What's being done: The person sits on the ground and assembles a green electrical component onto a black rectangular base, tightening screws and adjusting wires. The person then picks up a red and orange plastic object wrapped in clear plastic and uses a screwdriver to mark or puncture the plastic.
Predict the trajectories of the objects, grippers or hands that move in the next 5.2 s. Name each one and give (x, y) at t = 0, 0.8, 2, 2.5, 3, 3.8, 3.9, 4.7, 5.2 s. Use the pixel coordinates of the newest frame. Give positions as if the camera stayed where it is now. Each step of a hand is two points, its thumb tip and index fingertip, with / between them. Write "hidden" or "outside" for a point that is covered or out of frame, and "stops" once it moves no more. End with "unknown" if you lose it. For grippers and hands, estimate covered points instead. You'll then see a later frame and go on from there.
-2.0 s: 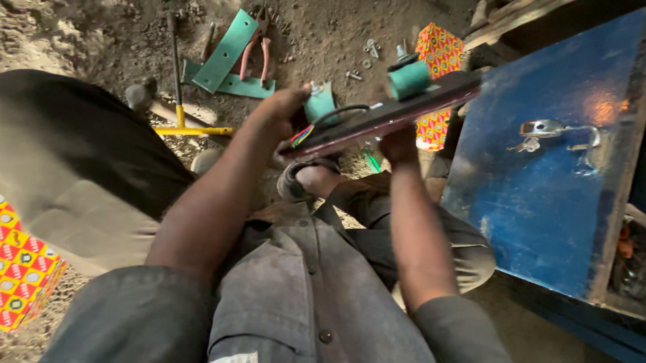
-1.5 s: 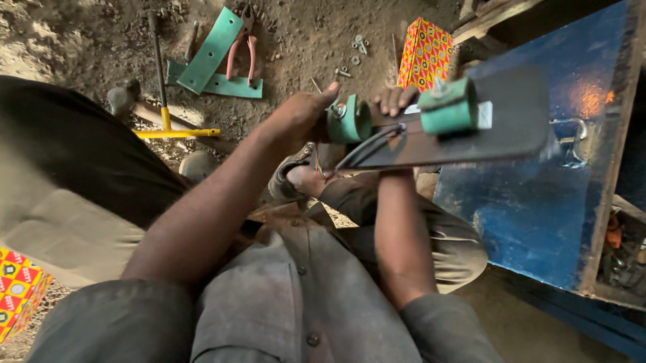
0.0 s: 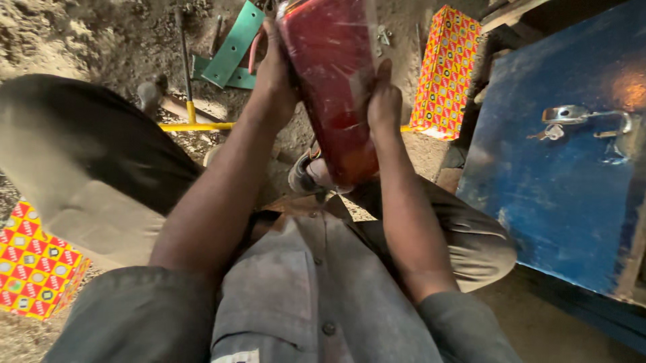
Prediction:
red and orange tail light wrapped in clear plastic: (333, 86) (202, 116) (309, 151) (330, 159) (343, 147) (329, 170) stops
screwdriver with green handle and yellow shaft: (379, 150) (379, 150) hidden outside outside (308, 182) (313, 218) (255, 317) outside
left hand: (263, 25)/(311, 29) (69, 96)/(100, 57) (105, 82)/(167, 87) (129, 85)/(172, 67) (238, 125)/(239, 129) (319, 166)/(327, 126) (330, 208)/(326, 183) (266, 317)/(294, 282) (92, 62)/(70, 67)
right hand: (389, 61)/(367, 96) (376, 116)/(390, 112) unknown

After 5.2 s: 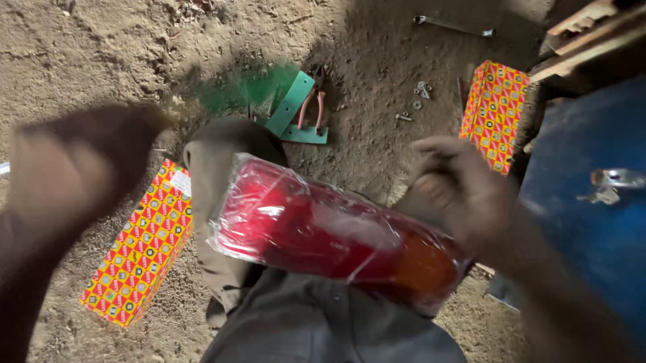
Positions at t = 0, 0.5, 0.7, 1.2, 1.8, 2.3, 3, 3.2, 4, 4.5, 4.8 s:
screwdriver with green handle and yellow shaft: (151, 116) (309, 122) (315, 117) (334, 60) (389, 41) (375, 42) (359, 10) (358, 39) (257, 108) (354, 158) (363, 164)
pliers with pink handles: (314, 103) (314, 103) (317, 102) (330, 58) (468, 69) (410, 43) (383, 145) (341, 148) hidden hidden hidden
left hand: (176, 146)/(162, 149) (306, 125)/(304, 120) (310, 121)/(307, 113) (344, 73)/(331, 84) (395, 46)/(408, 35) (378, 38)/(397, 14) (353, 23)/(364, 2) (358, 49)/(373, 36) unknown
right hand: (410, 194)/(410, 167) (463, 200)/(470, 190) (430, 121)/(442, 117) (422, 86)/(420, 93) (447, 63)/(453, 66) (418, 51)/(420, 31) (368, 134)/(385, 148) (405, 68)/(412, 53) (350, 212)/(343, 180) (350, 197)/(368, 170) (345, 217)/(350, 187)

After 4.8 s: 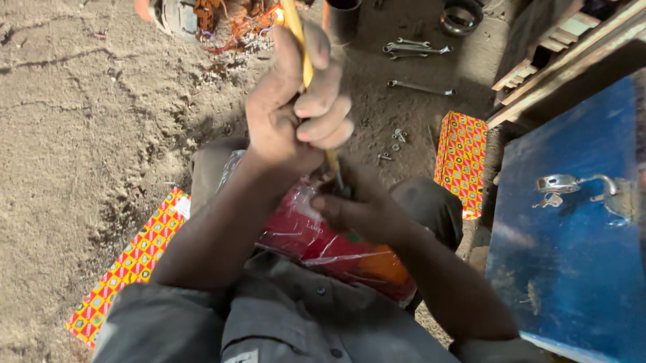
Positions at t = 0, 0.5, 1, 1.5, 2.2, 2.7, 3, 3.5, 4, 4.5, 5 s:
screwdriver with green handle and yellow shaft: (321, 131) (305, 126) (212, 161) (237, 185) (94, 142) (185, 144) (176, 151) (206, 155) (217, 85) (228, 144) (289, 68)
left hand: (274, 39)/(317, 70) (306, 129)/(329, 91) (241, 160)/(227, 148) (262, 194)/(269, 184) outside (16, 107)/(46, 85) (15, 134)/(55, 114) (64, 179)/(106, 161) (103, 25)/(167, 48) (120, 149)/(171, 147) outside/(236, 24)
right hand: (316, 195)/(321, 172) (324, 153)/(312, 142) (291, 204)/(286, 169) (299, 183)/(291, 165) (282, 202)/(269, 175) (282, 205)/(271, 174) (278, 206)/(266, 176) (268, 189)/(268, 191) (270, 194)/(276, 189) (268, 205)/(273, 198) (262, 208)/(274, 197)

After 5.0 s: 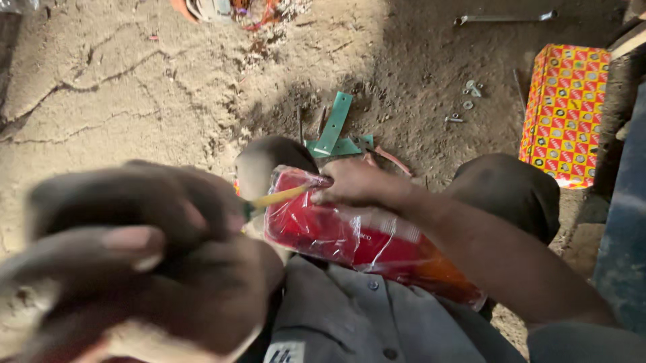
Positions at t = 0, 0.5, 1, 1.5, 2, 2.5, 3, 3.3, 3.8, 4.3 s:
screwdriver with green handle and yellow shaft: (252, 206) (253, 208) (244, 211) (245, 224) (220, 223) (211, 230) (203, 224) (222, 239) (218, 224) (216, 239)

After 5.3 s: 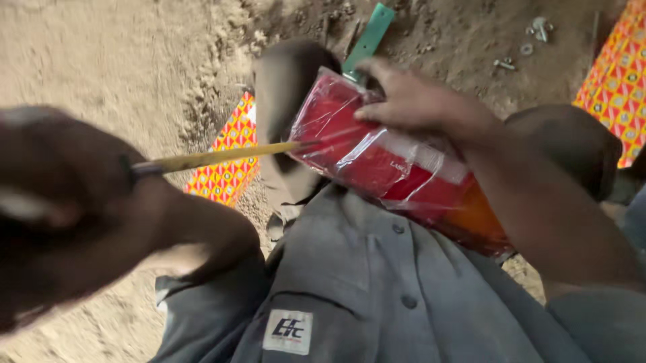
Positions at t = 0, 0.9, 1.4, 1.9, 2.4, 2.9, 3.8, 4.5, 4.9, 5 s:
red and orange tail light wrapped in clear plastic: (399, 166) (398, 183) (413, 182) (407, 176) (409, 174) (415, 166) (414, 167) (412, 168) stops
screwdriver with green handle and yellow shaft: (151, 167) (208, 219) (253, 242) (306, 214) (314, 217) (328, 212) (267, 192) (360, 204) (358, 175) (381, 173)
left hand: outside (91, 313)/(91, 235) (256, 346)/(211, 293) (167, 323)/(220, 265) (239, 331)/(246, 289) (223, 265)/(237, 226) (171, 199)/(208, 185) (287, 321)/(312, 266) unknown
right hand: (355, 114)/(352, 73) (335, 173)/(329, 163) (332, 171)/(326, 160) (335, 164)/(330, 159) (336, 162)/(332, 156) (349, 155)/(343, 147) (355, 150)/(342, 145) (346, 157)/(340, 146) (345, 158)/(337, 147) (344, 157)/(333, 139)

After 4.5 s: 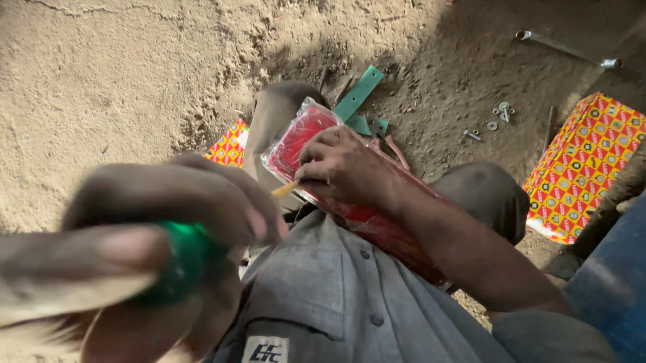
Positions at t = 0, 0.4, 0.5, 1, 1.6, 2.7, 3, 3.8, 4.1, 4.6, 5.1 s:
red and orange tail light wrapped in clear plastic: (363, 210) (360, 210) (360, 210) (388, 180) (385, 186) (381, 195) (390, 202) (377, 202) (367, 201) (370, 200) (364, 197)
screwdriver with green handle and yellow shaft: (242, 217) (213, 187) (209, 183) (213, 201) (208, 191) (106, 182) (169, 103) (143, 64) (183, 63) outside (177, 107)
left hand: (151, 297)/(183, 255) (25, 151)/(106, 129) (9, 259)/(97, 181) (105, 285)/(118, 264) (69, 257)/(114, 262) (138, 262)/(155, 163) (207, 173)/(215, 103) (152, 100)/(176, 8) (148, 63)/outside outside (152, 82)/(184, 29)
right hand: (306, 189)/(302, 179) (304, 190)/(300, 179) (305, 189)/(297, 172) (298, 199)/(290, 140) (301, 196)/(288, 139) (324, 132)/(332, 116) (326, 123)/(320, 101) (334, 147)/(359, 89) (322, 172)/(313, 157) (319, 170)/(319, 163) (311, 167)/(308, 160)

